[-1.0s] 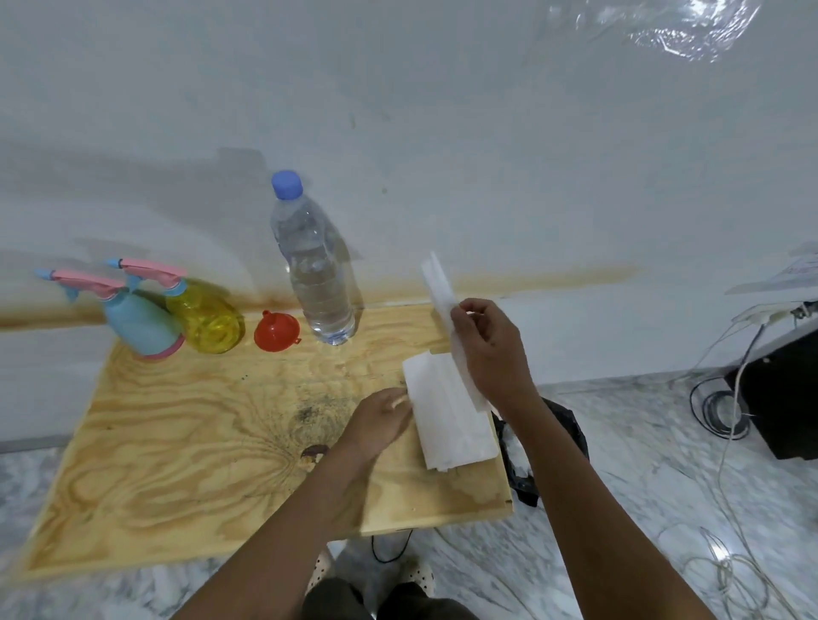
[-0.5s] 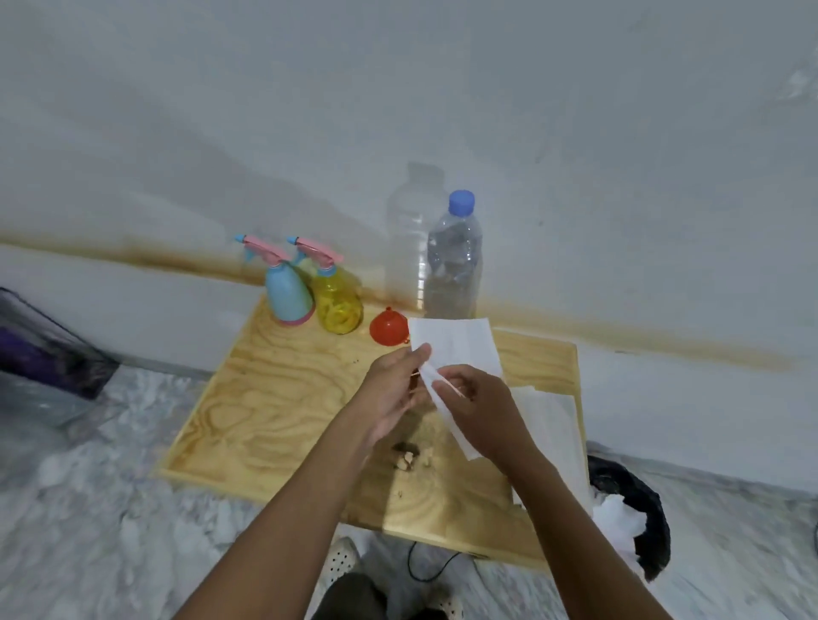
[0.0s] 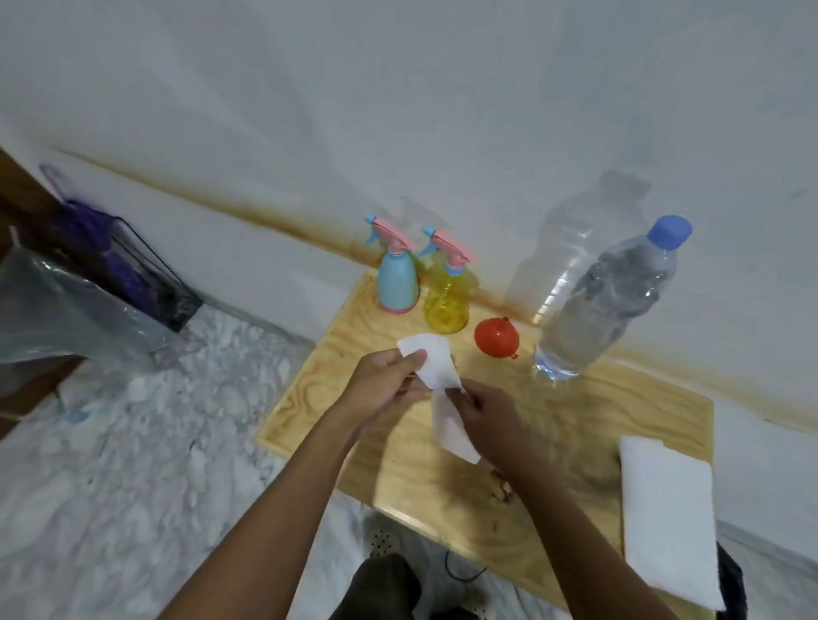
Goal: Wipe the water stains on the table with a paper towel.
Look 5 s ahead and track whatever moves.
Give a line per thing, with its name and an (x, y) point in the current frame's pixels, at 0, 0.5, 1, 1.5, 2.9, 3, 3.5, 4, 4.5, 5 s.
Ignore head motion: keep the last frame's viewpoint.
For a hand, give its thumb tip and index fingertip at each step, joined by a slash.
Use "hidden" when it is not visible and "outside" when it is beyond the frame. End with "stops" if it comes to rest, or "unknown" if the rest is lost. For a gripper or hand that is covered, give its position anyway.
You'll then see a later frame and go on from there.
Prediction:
white paper towel sheet: (441, 384) (419, 344) (400, 343) (375, 343) (395, 336) (378, 342) (365, 342) (387, 337) (379, 372) (559, 469)
left hand: (423, 358)/(428, 370) (352, 375)/(323, 348) (343, 388)/(318, 338) (340, 387)/(315, 339) (341, 388)/(316, 340) (341, 388)/(318, 341) (342, 391)/(320, 341) (345, 386)/(326, 344) (350, 390)/(334, 354) (532, 466)/(526, 442)
right hand: (454, 393)/(452, 412) (426, 358)/(417, 341) (383, 358)/(378, 353) (366, 362)/(347, 343) (376, 348)/(368, 325) (364, 360)/(350, 337) (362, 351)/(348, 330) (370, 345)/(361, 325) (400, 385)/(386, 371) (579, 460)/(563, 438)

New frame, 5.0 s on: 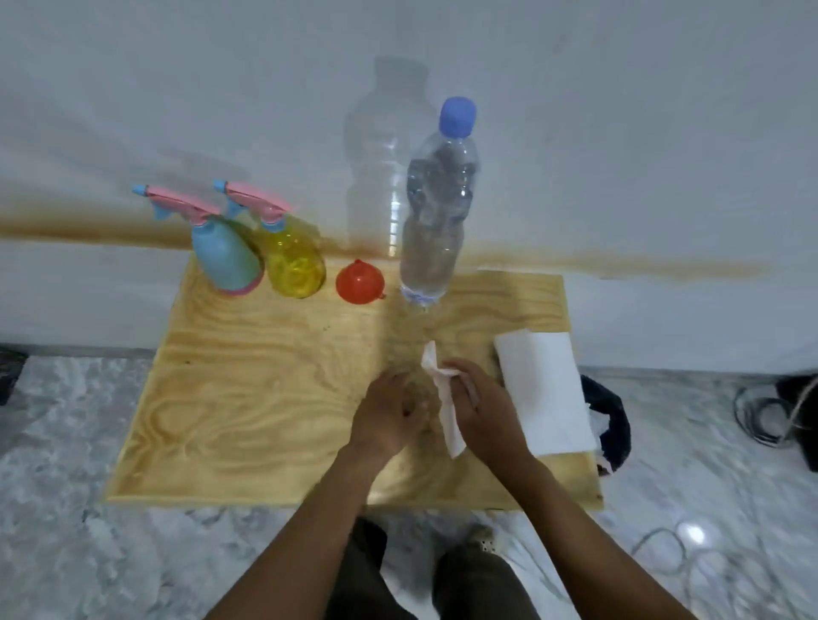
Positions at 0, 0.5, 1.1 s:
white paper towel sheet: (444, 394) (580, 419) (679, 394)
left hand: (424, 399)/(416, 377) (510, 398)/(487, 370) (584, 419)/(555, 369)
right hand: (458, 379)/(442, 363) (592, 397)/(578, 382) (682, 419)/(671, 402)

